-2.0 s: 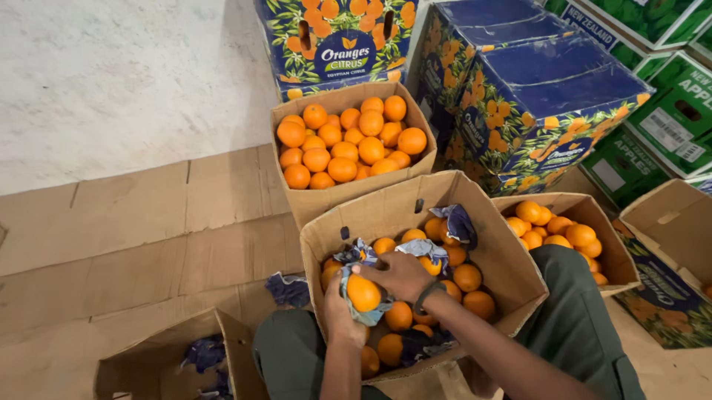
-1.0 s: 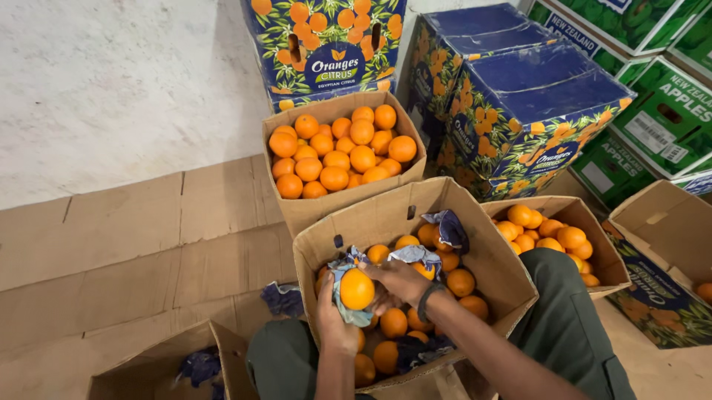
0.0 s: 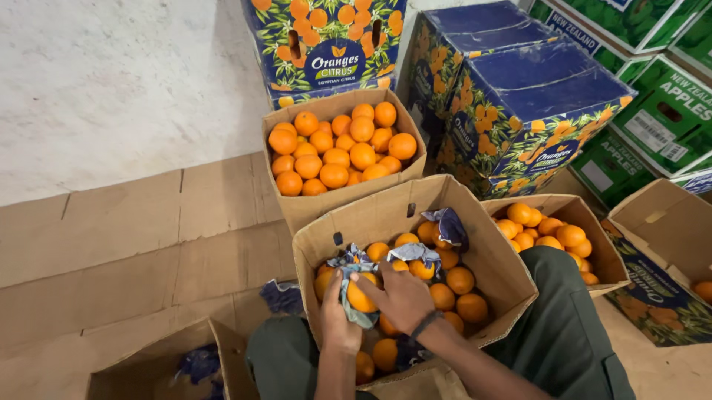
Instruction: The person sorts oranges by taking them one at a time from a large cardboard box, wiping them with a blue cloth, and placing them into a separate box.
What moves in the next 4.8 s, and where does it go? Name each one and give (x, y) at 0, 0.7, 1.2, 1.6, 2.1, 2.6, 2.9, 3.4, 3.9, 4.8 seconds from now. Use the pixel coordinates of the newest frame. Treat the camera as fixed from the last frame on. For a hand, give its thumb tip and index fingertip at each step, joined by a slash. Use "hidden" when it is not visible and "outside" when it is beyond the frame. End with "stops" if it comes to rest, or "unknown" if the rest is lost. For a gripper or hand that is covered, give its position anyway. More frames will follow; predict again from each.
light blue cloth: (355, 311) (348, 308) (351, 290) (353, 287) (353, 289) (349, 288) (348, 290) (350, 291) (347, 305) (340, 306)
orange: (363, 292) (354, 284) (390, 266) (493, 206) hidden hidden hidden hidden hidden hidden
orange: (459, 280) (459, 280) (459, 280) (459, 280) (459, 280) (459, 280) (452, 282) (456, 288) (339, 287) (336, 290)
left hand: (336, 273)/(346, 264) (329, 272)/(342, 264) (321, 274)/(335, 262) (320, 274)/(332, 263) (320, 275)/(332, 262) (315, 277)/(326, 265) (315, 277)/(327, 265) (318, 278)/(327, 266) (321, 278)/(340, 263) (317, 279)/(331, 265)
right hand: (355, 282)/(380, 274) (347, 303)/(355, 265) (402, 246)/(391, 255) (509, 204)/(492, 203) (553, 202)/(545, 203) (448, 266)/(449, 262) (454, 274)/(460, 266) (448, 281)/(458, 266) (371, 304)/(359, 260) (341, 297)/(354, 279)

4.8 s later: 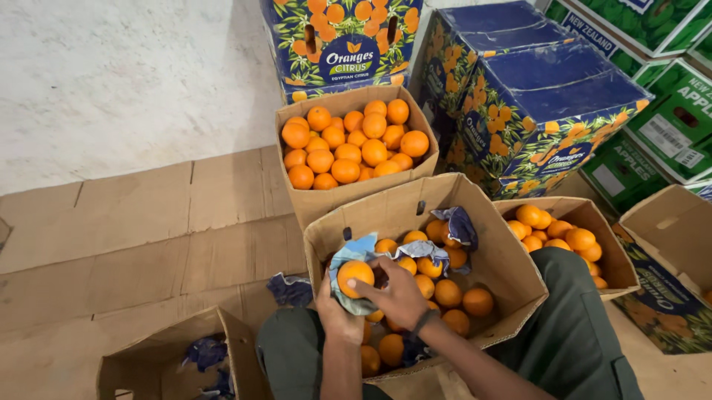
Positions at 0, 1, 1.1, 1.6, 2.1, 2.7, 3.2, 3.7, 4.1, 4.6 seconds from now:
light blue cloth: (349, 298) (337, 277) (341, 278) (345, 297) (347, 295) (355, 297) (346, 297) stops
orange: (355, 278) (354, 272) (357, 274) (352, 273) (366, 268) (375, 267) (371, 270) stops
right hand: (352, 288)/(364, 271) (342, 288)/(359, 250) (346, 291)/(363, 254) (358, 291)/(351, 250) (367, 281)/(361, 253) (371, 268)/(374, 276) (364, 297)/(359, 254) (358, 276)/(375, 266) (365, 264)/(371, 284) (358, 286)/(363, 253)

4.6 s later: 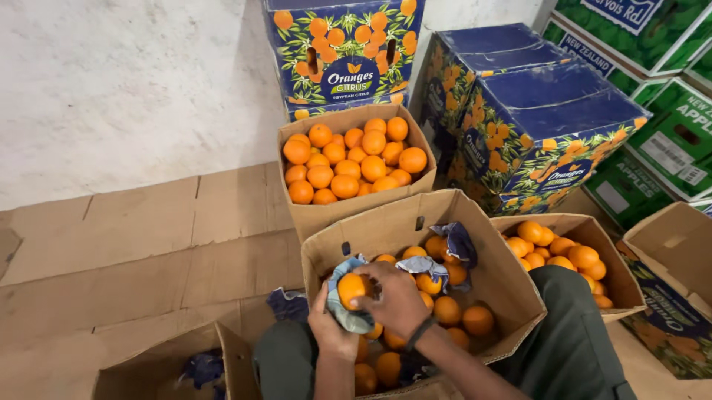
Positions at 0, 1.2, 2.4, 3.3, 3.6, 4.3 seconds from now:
orange: (355, 290) (350, 280) (353, 285) (346, 279) stops
right hand: (352, 302)/(357, 269) (348, 298)/(354, 259) (347, 287)/(359, 273) (341, 301)/(356, 268) (344, 296)/(357, 256) (342, 316)/(354, 262)

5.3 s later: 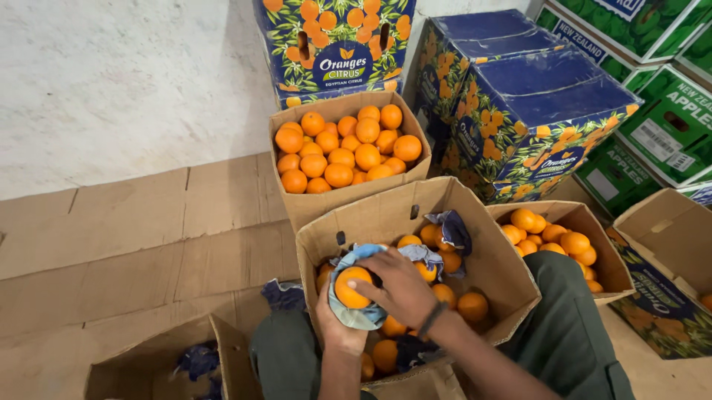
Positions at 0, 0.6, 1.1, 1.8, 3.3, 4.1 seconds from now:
light blue cloth: (352, 312) (354, 305) (355, 309) (360, 307) (364, 283) (335, 282)
orange: (354, 287) (360, 279) (365, 283) (366, 278) (541, 231) (541, 231)
left hand: (329, 278)/(345, 265) (332, 276)/(350, 263) (334, 274)/(350, 262) (336, 272)/(354, 257) (327, 270)/(345, 253) (305, 283)/(315, 258)
right hand: (351, 294)/(352, 271) (354, 298)/(366, 256) (360, 280)/(376, 280) (374, 270)/(387, 284) (633, 215)/(629, 206) (373, 282)/(370, 279)

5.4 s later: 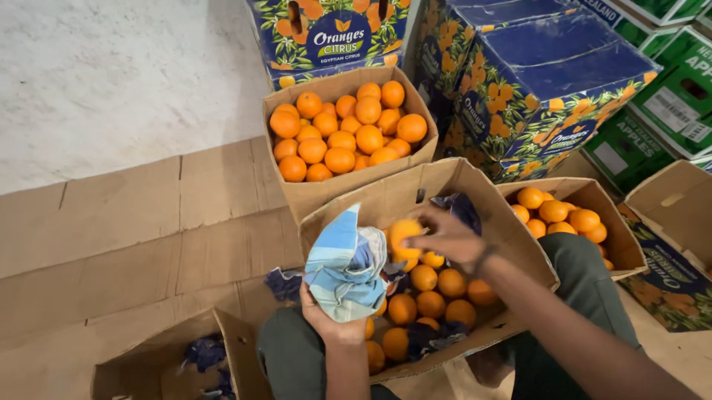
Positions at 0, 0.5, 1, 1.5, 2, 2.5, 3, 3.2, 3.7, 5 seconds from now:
light blue cloth: (345, 270) (351, 292) (350, 301) (359, 310) (352, 304) (356, 308) (355, 303) (358, 305) (348, 302) (356, 305)
yellowish orange: (407, 238) (374, 266) (358, 275) (366, 285) (360, 278) (359, 280) (361, 276) (360, 279) stops
left hand: (307, 279)/(323, 254) (315, 273)/(337, 255) (327, 268)/(344, 250) (332, 270)/(347, 264) (329, 265)/(343, 257) (326, 266)/(341, 262) (329, 266)/(343, 257) stops
right hand: (404, 246)/(403, 223) (380, 295)/(372, 237) (361, 301)/(355, 250) (373, 273)/(381, 283) (360, 299)/(363, 258) (370, 261)/(371, 283) (361, 290)/(366, 254) (364, 274)/(374, 270) (359, 307)/(356, 266) (361, 269)/(374, 271)

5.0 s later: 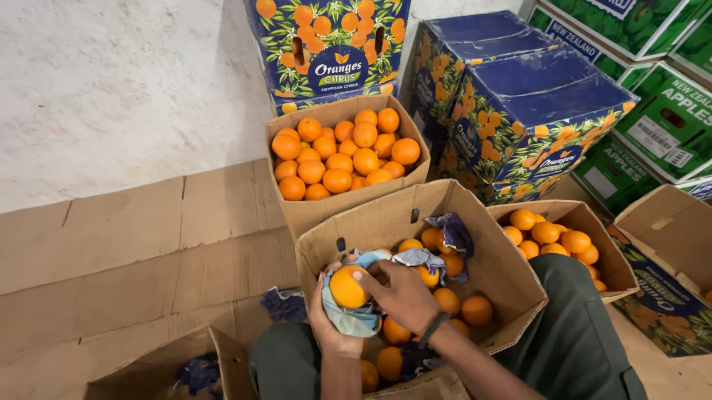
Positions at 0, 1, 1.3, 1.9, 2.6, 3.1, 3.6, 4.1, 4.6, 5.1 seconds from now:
right hand: (356, 279)/(368, 282) (350, 311)/(347, 268) (345, 296)/(353, 267) (350, 305)/(352, 265) (347, 303)/(355, 259) (364, 260)/(373, 279) (351, 306)/(347, 262) (356, 287)/(354, 269) (356, 306)/(366, 266) (361, 277)/(376, 280)

